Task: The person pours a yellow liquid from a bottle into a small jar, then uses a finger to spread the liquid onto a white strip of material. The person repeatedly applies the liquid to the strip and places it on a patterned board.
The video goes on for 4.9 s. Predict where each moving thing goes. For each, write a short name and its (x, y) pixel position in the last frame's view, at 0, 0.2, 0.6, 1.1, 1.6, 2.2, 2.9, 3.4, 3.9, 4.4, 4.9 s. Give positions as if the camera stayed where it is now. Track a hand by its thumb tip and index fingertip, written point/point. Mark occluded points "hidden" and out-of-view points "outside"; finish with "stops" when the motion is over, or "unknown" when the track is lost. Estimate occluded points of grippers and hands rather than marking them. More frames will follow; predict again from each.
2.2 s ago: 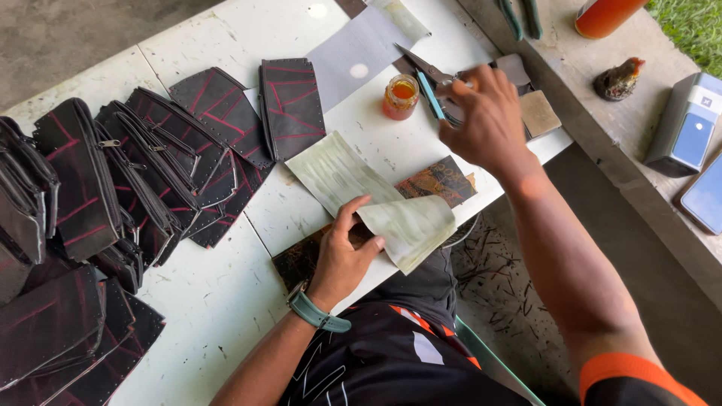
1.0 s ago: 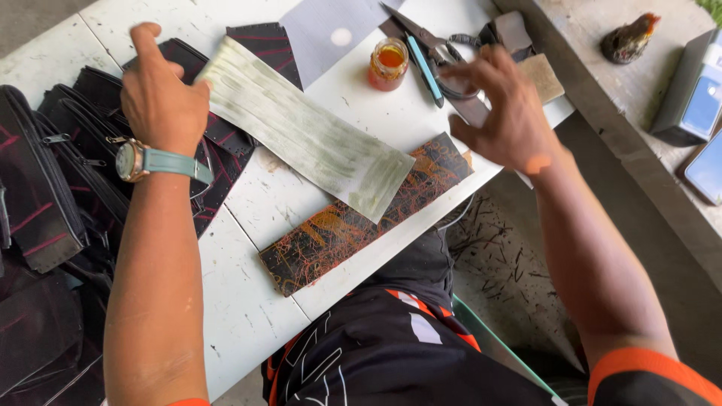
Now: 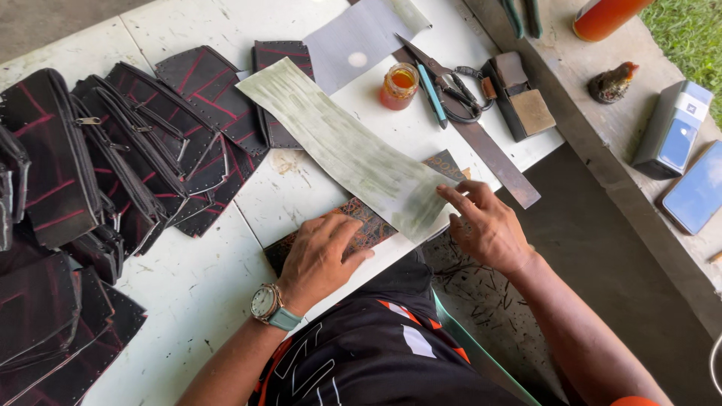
left hand: (368, 255)/(358, 225) (370, 231)/(365, 209) (374, 224)/(369, 206) (370, 220)/(369, 207) (368, 219)/(367, 203) (370, 212)/(367, 195) (361, 212)/(361, 194) (360, 213)/(361, 190) (357, 211)/(358, 190) (360, 217)/(362, 201) (358, 212)/(359, 201)
right hand: (458, 217)/(441, 186) (472, 208)/(443, 178) (464, 186)/(437, 175) (429, 252)/(405, 185) (437, 220)/(416, 177) (430, 89)/(405, 86) (437, 241)/(413, 173) (432, 229)/(385, 207) (435, 227)/(401, 210) (452, 252)/(437, 189) (427, 233)/(403, 183)

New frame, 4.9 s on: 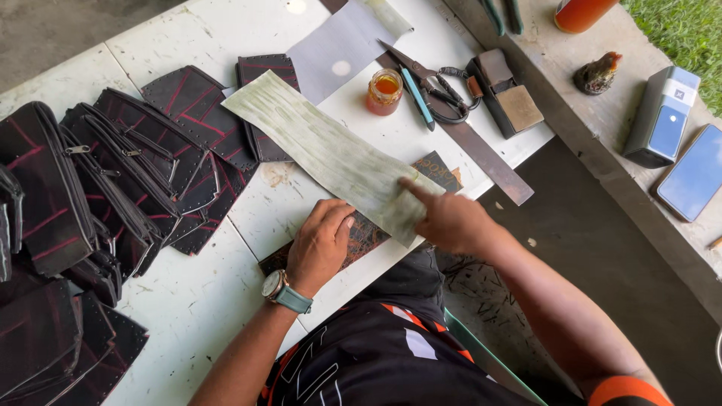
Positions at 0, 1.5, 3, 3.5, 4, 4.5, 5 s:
pale green glue-coated strip: (332, 156) (336, 145) (300, 197) (294, 205) (303, 205) (319, 203) (339, 226)
left hand: (351, 222)/(351, 211) (254, 84)/(251, 83) (418, 171)/(414, 167) (363, 214)/(376, 197) (348, 228)/(356, 221) (212, 192)/(193, 183) (224, 241)/(199, 215)
right hand: (421, 240)/(395, 190) (354, 148)/(347, 75) (435, 92)/(402, 85) (456, 232)/(415, 177) (411, 263)/(388, 204) (432, 182)/(426, 135) (494, 162)/(493, 103)

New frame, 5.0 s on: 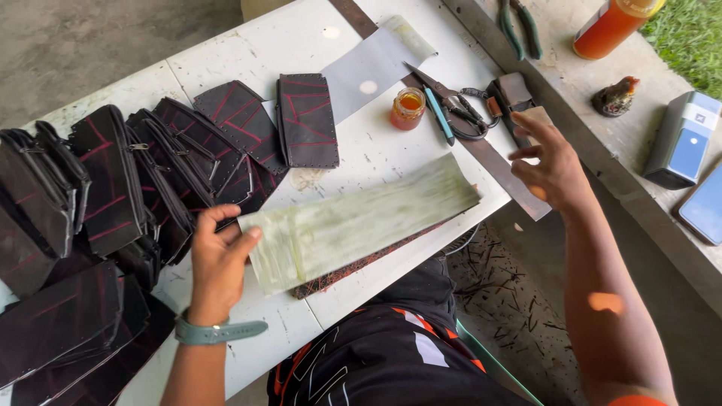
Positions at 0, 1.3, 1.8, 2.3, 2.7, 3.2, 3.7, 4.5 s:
pale green glue-coated strip: (361, 226) outside (47, 117) (88, 152) stops
white strip with glued tip: (358, 77) (358, 77) (358, 77) (352, 54) outside (377, 170) (385, 210) (366, 218)
left hand: (256, 228)/(237, 204) outside outside outside (254, 54)/outside (315, 146)/(310, 125) (311, 229)/(306, 212) (300, 236)/(292, 217)
right hand: (513, 170)/(512, 115) (455, 154)/(483, 78) (360, 49)/outside (369, 27)/outside outside (497, 182)/(477, 96) (450, 154)/(476, 103) (469, 150)/(497, 103)

